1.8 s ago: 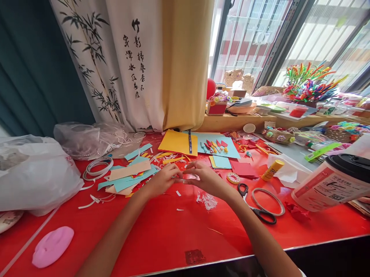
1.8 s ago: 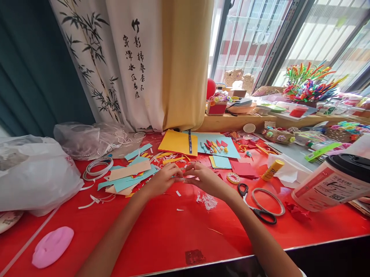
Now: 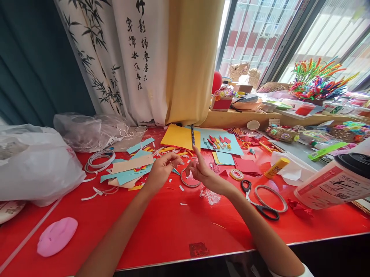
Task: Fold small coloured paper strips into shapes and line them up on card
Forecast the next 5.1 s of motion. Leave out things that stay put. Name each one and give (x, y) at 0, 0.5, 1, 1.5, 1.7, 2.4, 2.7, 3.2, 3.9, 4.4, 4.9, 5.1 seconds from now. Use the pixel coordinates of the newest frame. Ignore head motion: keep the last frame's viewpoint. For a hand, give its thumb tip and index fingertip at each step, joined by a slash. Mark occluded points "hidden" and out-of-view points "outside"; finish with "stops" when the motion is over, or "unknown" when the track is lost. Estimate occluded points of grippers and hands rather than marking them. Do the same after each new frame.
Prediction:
small pale pink paper strip: (183, 156) (184, 161) (184, 164) (187, 164) stops
left hand: (181, 159)/(181, 163) (183, 160)/(184, 164) (184, 161)/(188, 165) (186, 164)/(190, 166) (185, 163)/(190, 162) (170, 152)/(172, 146) (190, 163)/(190, 165) (183, 160)/(184, 157) (186, 170)/(190, 165) stops
right hand: (192, 168)/(187, 156) (191, 166)/(190, 172) (191, 168)/(190, 176) (191, 167)/(184, 172) (192, 166)/(186, 172) (193, 167)/(187, 172) (190, 169)/(188, 176) (191, 168)/(190, 176) (193, 169)/(193, 177) (193, 168)/(193, 177) stops

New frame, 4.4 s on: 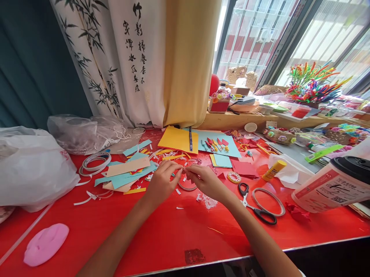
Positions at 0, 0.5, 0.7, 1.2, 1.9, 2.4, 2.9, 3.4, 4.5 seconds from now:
left hand: (182, 171)/(185, 169) (183, 171)/(186, 169) (183, 172)/(186, 170) (183, 172)/(186, 170) (182, 171)/(183, 170) (170, 169)/(171, 170) (182, 168)/(185, 166) (180, 169)/(182, 159) (178, 166)/(170, 164)
right hand: (189, 172)/(189, 180) (189, 173)/(188, 180) (189, 173)/(186, 179) (189, 173)/(184, 175) (189, 174)/(184, 175) (191, 167)/(186, 167) (187, 171)/(185, 172) stops

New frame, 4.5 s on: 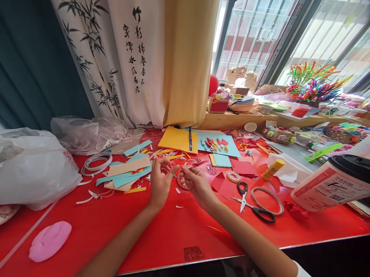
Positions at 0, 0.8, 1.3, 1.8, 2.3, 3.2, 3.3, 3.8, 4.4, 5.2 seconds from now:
pointed red folded paper: (198, 164) (198, 159) (197, 159) (196, 155) (197, 155) (199, 153) (197, 150) (186, 149) (183, 149) (187, 149)
left hand: (177, 166)/(169, 163) (178, 168)/(174, 161) (178, 168)/(175, 165) (182, 172)/(181, 170) (181, 172)/(180, 169) (181, 172)/(181, 167) (182, 172)/(182, 168) (183, 175)/(185, 174) (179, 173)/(184, 172) (183, 175)/(184, 168)
right hand: (185, 167)/(183, 170) (190, 163)/(183, 168) (190, 163)/(185, 168) (191, 163)/(186, 170) (191, 163)/(187, 170) (193, 160)/(189, 168) (192, 161)/(189, 168) (189, 165)/(182, 166) (185, 168)/(178, 166) (187, 166)/(181, 164)

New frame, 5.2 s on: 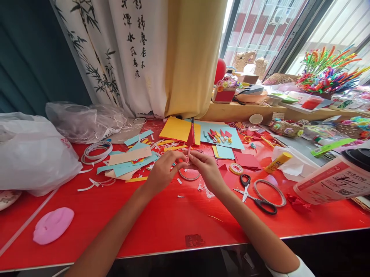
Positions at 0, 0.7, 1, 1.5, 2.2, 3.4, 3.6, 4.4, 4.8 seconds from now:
pointed red folded paper: (191, 138) (191, 139) (190, 139) (187, 139) (182, 139) (186, 142) (186, 143) (188, 147) (172, 141)
left hand: (185, 165)/(187, 158) (184, 166)/(185, 161) (185, 167)/(184, 161) (184, 167)/(183, 162) (181, 164)/(183, 162) (179, 162)/(183, 163) (180, 160)/(183, 162) (185, 159)/(186, 160) (181, 155)/(179, 158)
right hand: (190, 156)/(184, 153) (191, 155)/(185, 153) (189, 157)/(184, 159) (188, 158)/(183, 159) (185, 162)/(177, 159) (184, 164)/(179, 164) (184, 163)/(179, 164) (183, 166)/(179, 172) (184, 162)/(182, 159)

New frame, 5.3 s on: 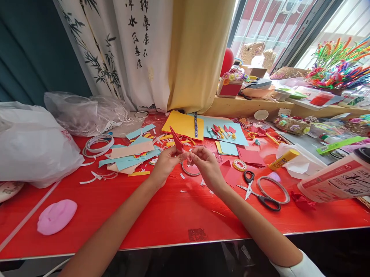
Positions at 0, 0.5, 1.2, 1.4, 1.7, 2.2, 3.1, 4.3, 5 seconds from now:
pointed red folded paper: (177, 142) (176, 139) (174, 142) (175, 144) (176, 142) (181, 136) (203, 148) (206, 143) (203, 141)
left hand: (190, 153)/(189, 157) (189, 152)/(191, 156) (188, 152)/(191, 151) (189, 153)/(192, 154) (189, 153)/(191, 155) (184, 147)/(189, 149) (187, 156)/(191, 160) (194, 160)/(197, 158) (194, 161)/(192, 162)
right hand: (192, 153)/(193, 153) (191, 153)/(190, 159) (192, 154)/(188, 155) (191, 155)/(187, 154) (189, 156)/(186, 158) (191, 154)/(188, 154) (192, 152)/(189, 152) (198, 149)/(197, 157) (196, 150)/(195, 159)

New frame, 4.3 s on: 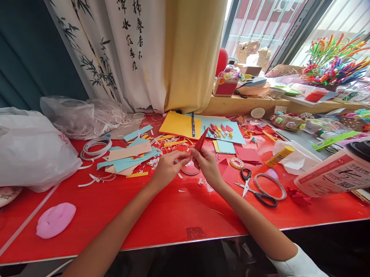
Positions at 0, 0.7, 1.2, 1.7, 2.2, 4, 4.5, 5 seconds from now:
pointed red folded paper: (200, 143) (198, 141) (206, 140) (200, 143) (225, 129) (208, 117) stops
small yellow paper piece: hidden hidden hidden hidden hidden hidden (250, 133) (234, 100)
left hand: (190, 159)/(193, 157) (190, 161)/(188, 162) (188, 154)/(188, 151) (185, 157)/(189, 154) (181, 154)/(179, 149) (174, 149)/(178, 152) stops
right hand: (193, 148)/(193, 157) (191, 150)/(191, 159) (196, 147)/(194, 156) (191, 150)/(191, 158) (210, 137)/(204, 141) (227, 131)/(224, 128) (250, 133)/(249, 134) (236, 107)/(233, 104)

